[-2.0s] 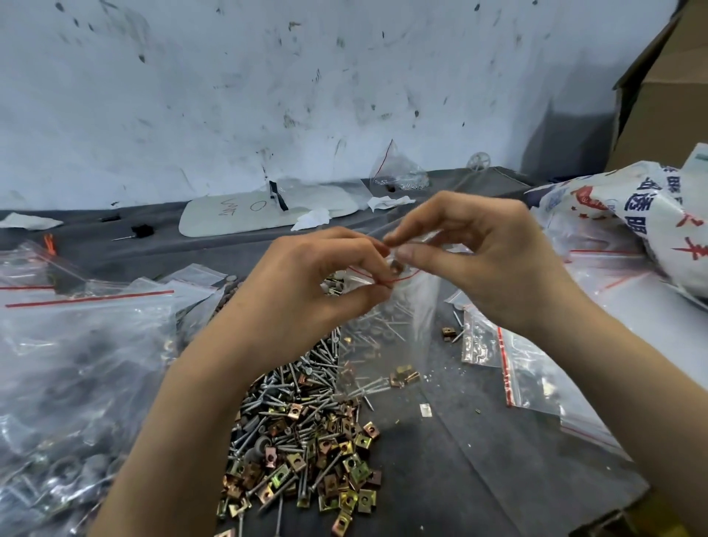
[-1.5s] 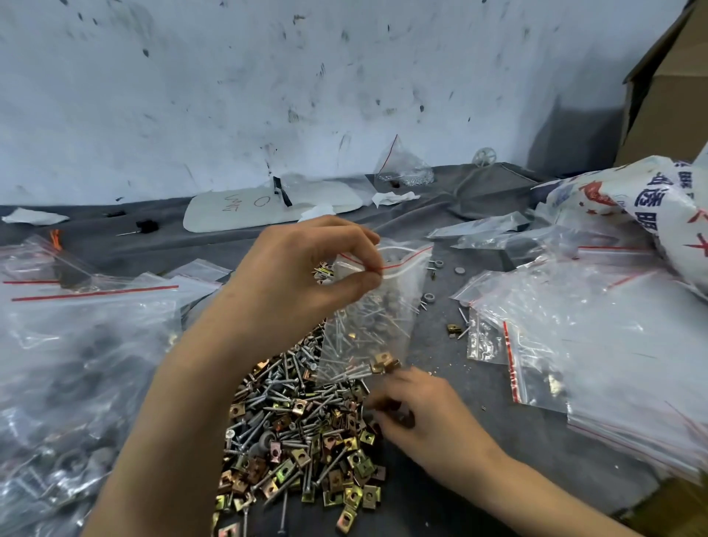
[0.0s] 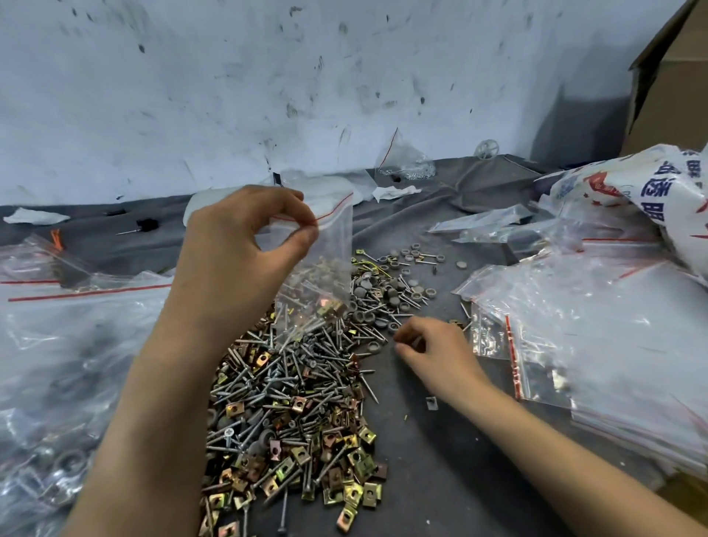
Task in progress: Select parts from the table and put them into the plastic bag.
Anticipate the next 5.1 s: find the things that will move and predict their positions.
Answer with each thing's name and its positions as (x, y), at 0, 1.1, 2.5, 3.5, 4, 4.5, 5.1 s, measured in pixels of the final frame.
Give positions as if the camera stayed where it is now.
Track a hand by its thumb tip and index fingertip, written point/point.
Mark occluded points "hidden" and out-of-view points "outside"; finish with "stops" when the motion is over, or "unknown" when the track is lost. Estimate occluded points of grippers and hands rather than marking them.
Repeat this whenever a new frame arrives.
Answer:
clear zip bag with red stripe: (310, 271) (322, 288) (319, 273) (322, 283) (316, 283) (319, 286) (324, 288)
left hand: (315, 233)/(320, 223) (332, 255)/(334, 252) (317, 242)/(317, 240) (320, 250)/(321, 248) (315, 247)/(316, 242) (315, 250)/(318, 245) (322, 252)/(323, 249)
right hand: (395, 344)/(390, 337) (322, 215)/(313, 202) (349, 209)/(347, 210) (320, 212)/(315, 201) (357, 276)/(348, 274) (358, 296)/(356, 290) (320, 194)/(327, 196)

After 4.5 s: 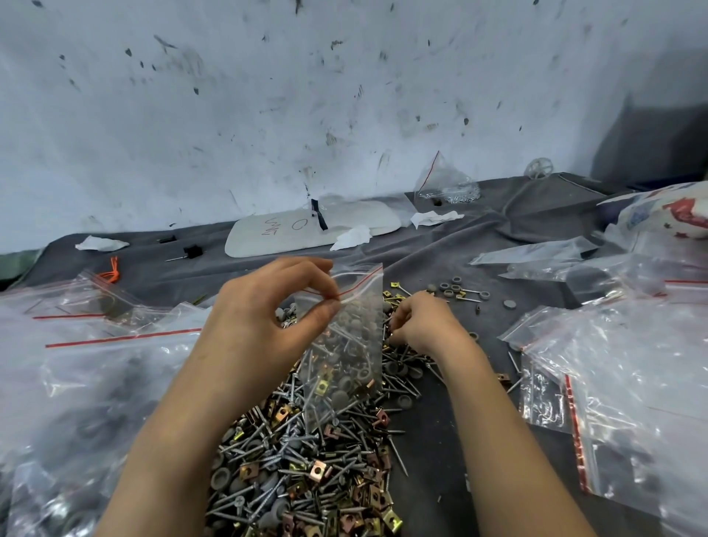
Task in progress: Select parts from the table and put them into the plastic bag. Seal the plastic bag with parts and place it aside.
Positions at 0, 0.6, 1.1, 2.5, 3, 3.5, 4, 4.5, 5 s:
clear zip bag with red stripe: (342, 348) (347, 350) (341, 346) (339, 346) (344, 351) (345, 360) (352, 364) (365, 365) (369, 365)
left hand: (339, 305)/(342, 301) (346, 308)/(348, 305) (339, 302)/(340, 299) (335, 306)/(335, 301) (340, 303)/(341, 300) (331, 307)/(334, 304) (330, 306)/(336, 215) (353, 307)/(347, 319) (364, 311)/(354, 324)
right hand: (393, 339)/(390, 333) (347, 242)/(355, 243) (393, 344)/(384, 341) (363, 294)/(364, 291) (339, 252)/(343, 256) (377, 298)/(376, 279) (385, 309)/(383, 294) (367, 312)/(372, 307) (353, 315)/(360, 309)

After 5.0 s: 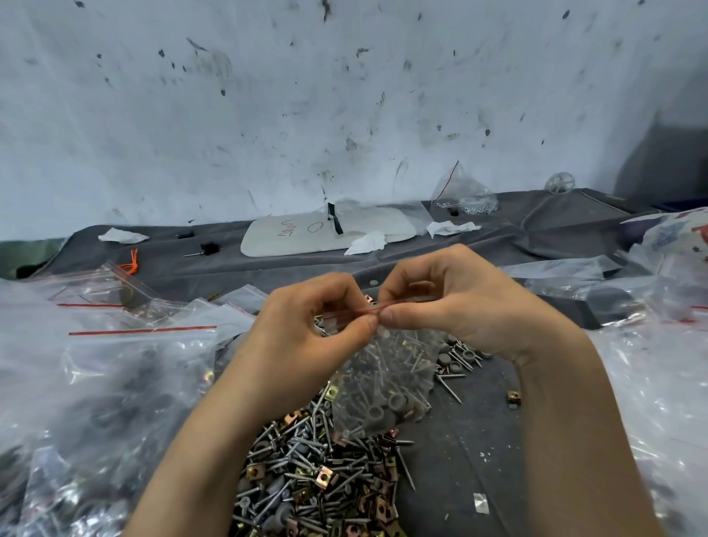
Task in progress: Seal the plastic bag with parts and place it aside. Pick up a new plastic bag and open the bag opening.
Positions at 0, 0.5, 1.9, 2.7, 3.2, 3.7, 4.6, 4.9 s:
clear zip bag with red stripe: (383, 374) (369, 369) (194, 340) (127, 437) stops
clear zip bag with red stripe: hidden hidden hidden (609, 389) (432, 426) (423, 435) (420, 462) (454, 497)
left hand: (381, 319)/(370, 332) (382, 312)/(359, 322) (134, 216)/(67, 214) (386, 439)/(403, 392) (416, 449)/(380, 386) (408, 446)/(410, 409) (405, 461)/(394, 432) (411, 486)/(443, 474)
right hand: (369, 323)/(377, 317) (365, 320)/(379, 319) (489, 299)/(488, 321) (581, 383)/(577, 351) (457, 420)/(452, 378) (444, 418)/(445, 379) (424, 463)/(427, 476) (489, 478)/(498, 520)

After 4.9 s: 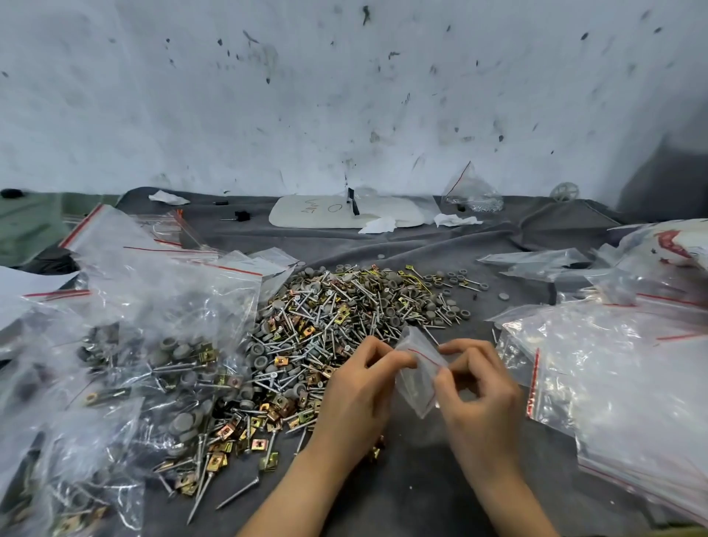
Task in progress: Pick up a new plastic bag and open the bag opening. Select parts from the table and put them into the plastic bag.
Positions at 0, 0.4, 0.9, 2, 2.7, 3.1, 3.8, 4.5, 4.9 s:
clear zip bag with red stripe: (420, 371) (418, 371) (407, 389) (418, 431) (368, 481) (372, 522) outside (374, 500) (386, 510)
yellow square clip nut: hidden hidden hidden hidden hidden hidden (351, 434) outside outside
left hand: (393, 362)/(416, 357) (412, 367)/(418, 364) (372, 380)/(400, 366) (387, 411)/(383, 412) (296, 428)/(299, 442) (316, 443)/(312, 458) (327, 449)/(333, 459) (308, 429)/(315, 440) (331, 435)/(332, 452)
right hand: (445, 363)/(447, 383) (435, 367)/(422, 337) (441, 375)/(440, 361) (412, 389)/(423, 409) (377, 404)/(377, 399) (396, 394)/(391, 394) (354, 441)/(358, 450) (377, 441)/(383, 429) (376, 380)/(371, 374)

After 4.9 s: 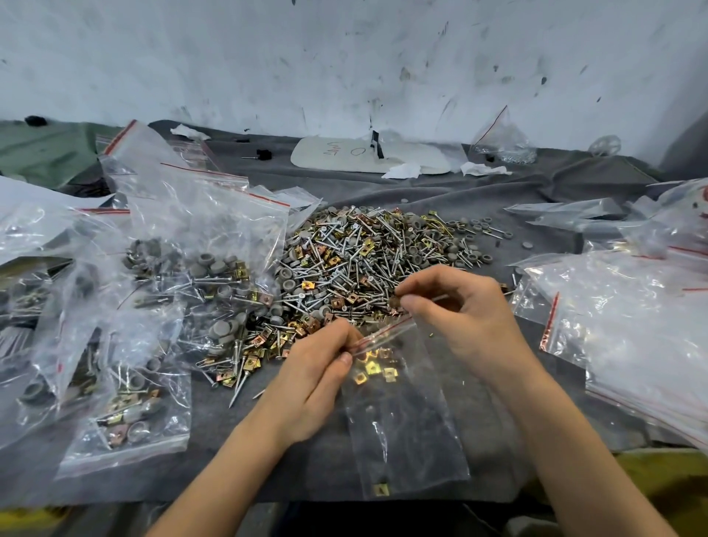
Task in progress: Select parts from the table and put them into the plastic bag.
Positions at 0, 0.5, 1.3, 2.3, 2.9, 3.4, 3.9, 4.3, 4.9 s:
yellow square clip nut: (382, 489) (382, 486) (382, 484) (402, 482) (400, 481) (405, 476) (394, 495) stops
copper square clip nut: (395, 301) (379, 443) (379, 451) (393, 452) (393, 451) (397, 448) (390, 466) (390, 470) (388, 472)
brass square clip nut: hidden hidden hidden (366, 348) (364, 356) (368, 355) (366, 352) (371, 358) (367, 363)
left hand: (352, 346)/(353, 360) (342, 341)/(347, 355) (344, 339)/(359, 324) (369, 356)/(361, 339) (372, 362)/(369, 342) (375, 359)/(371, 341) (377, 364)/(366, 342) (379, 372)/(372, 351) (377, 371)/(372, 358)
right hand: (397, 302)/(394, 294) (406, 306)/(396, 305) (415, 331)/(417, 324) (366, 356)/(368, 344) (368, 362)/(370, 350) (373, 354)/(374, 342) (373, 356)/(369, 345) (381, 349)/(385, 329) (370, 361)/(367, 373)

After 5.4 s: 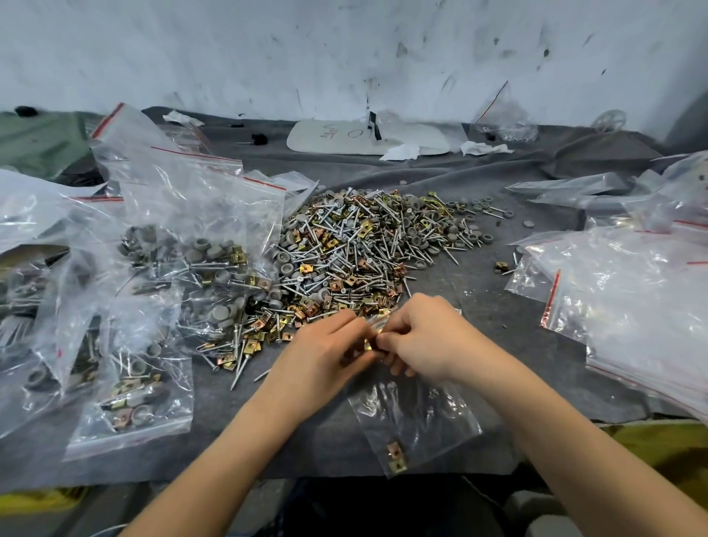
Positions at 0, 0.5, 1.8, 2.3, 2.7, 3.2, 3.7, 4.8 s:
clear zip bag with red stripe: (412, 396) (410, 391) (410, 401) (407, 376) (412, 370) (405, 362) (392, 364) (351, 286)
yellow square clip nut: (397, 464) (396, 456) (393, 464) (389, 445) (424, 422) (404, 420) (371, 429) (317, 355)
copper square clip nut: (394, 450) (393, 442) (389, 454) (385, 434) (415, 412) (398, 410) (366, 414) (314, 346)
left hand: (375, 353)/(369, 341) (377, 344)/(368, 333) (381, 356)/(377, 330) (371, 338)/(369, 307) (368, 332)/(372, 317) (364, 318)/(369, 306) (353, 309)/(358, 306) (317, 239)/(327, 232)
right hand: (377, 334)/(386, 360) (379, 325)/(379, 347) (381, 335)/(378, 347) (394, 293)/(391, 305) (372, 290)/(369, 294) (380, 289)/(378, 290) (371, 269)/(364, 277) (382, 336)/(384, 332)

